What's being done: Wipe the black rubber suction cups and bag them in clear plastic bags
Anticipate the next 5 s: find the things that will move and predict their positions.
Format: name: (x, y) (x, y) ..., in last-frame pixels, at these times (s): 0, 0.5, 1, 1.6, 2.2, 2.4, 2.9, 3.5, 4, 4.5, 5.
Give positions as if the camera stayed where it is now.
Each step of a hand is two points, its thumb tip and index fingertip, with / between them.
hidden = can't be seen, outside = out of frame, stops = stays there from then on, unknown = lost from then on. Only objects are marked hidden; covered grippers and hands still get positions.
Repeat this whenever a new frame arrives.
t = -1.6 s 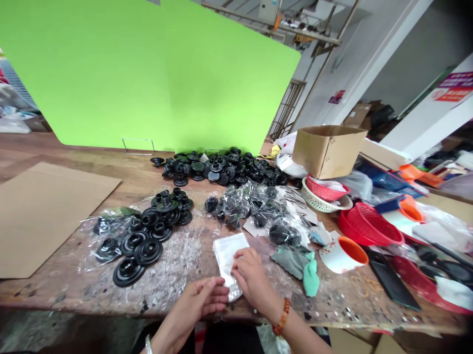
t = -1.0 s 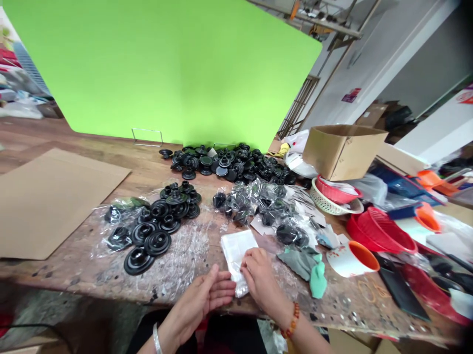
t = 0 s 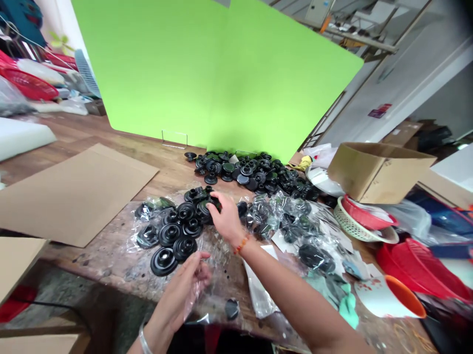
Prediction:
black rubber suction cup: (208, 208) (232, 251) (232, 251) (232, 251) (228, 253) (232, 271) (225, 273) (227, 277) (223, 278) (227, 278) (224, 272)
clear plastic bag: (205, 285) (230, 295) (251, 325) (237, 295) (238, 294) (231, 299) (225, 296) (233, 294) (232, 294) (239, 307) (230, 299)
left hand: (203, 253)/(209, 256) (230, 270)/(224, 270) (244, 274)/(237, 289) (225, 270)/(222, 282) (234, 274)/(238, 274) (233, 268)/(233, 266) (228, 260)/(223, 263) (232, 263)/(226, 260) (229, 264)/(222, 261) (230, 263)/(227, 262) (224, 262)/(220, 266)
right hand: (210, 207)/(209, 198) (234, 277)/(229, 266) (248, 307)/(248, 291) (245, 249)/(239, 253) (235, 244)/(238, 248) (232, 253)/(237, 260) (235, 280)/(234, 280) (231, 268)/(232, 271) (234, 267)/(237, 275) (243, 274)/(243, 281) (238, 278)/(245, 286)

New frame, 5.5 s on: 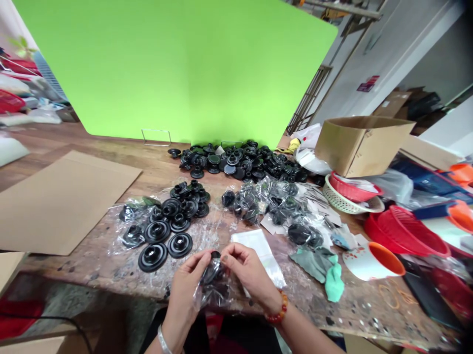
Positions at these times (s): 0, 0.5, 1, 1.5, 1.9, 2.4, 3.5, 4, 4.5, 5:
black rubber suction cup: (212, 268) (206, 286) (224, 279) (215, 295) (211, 269) (217, 258) (233, 215) stops
clear plastic bag: (214, 283) (209, 293) (224, 280) (215, 292) (211, 270) (217, 259) (233, 214) stops
left hand: (213, 253)/(214, 251) (212, 254)/(206, 256) (213, 266)/(215, 267) (211, 261)/(212, 258) (219, 278)/(214, 242) (222, 262)/(215, 239) (247, 263)/(247, 264) (246, 283)/(250, 273) stops
right hand: (219, 257)/(224, 262) (214, 277)/(214, 278) (230, 259)/(231, 263) (227, 279)/(223, 289) (226, 273)/(236, 276) (248, 234)/(252, 245) (252, 261)/(253, 265) (412, 295)/(398, 298) (421, 300)/(434, 294) (429, 285)/(435, 296)

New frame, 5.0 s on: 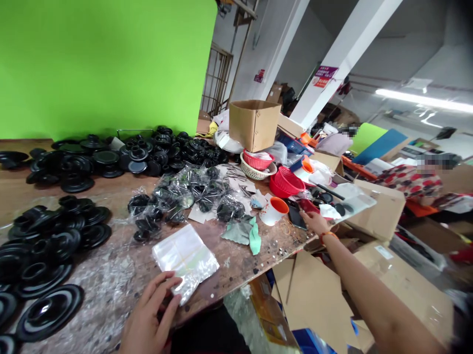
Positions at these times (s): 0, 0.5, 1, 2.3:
black smartphone: (296, 215) (305, 212) (307, 213) (294, 220)
right hand: (301, 213)/(304, 217) (301, 210)/(303, 207) (309, 207)/(311, 204) (299, 199)/(297, 200)

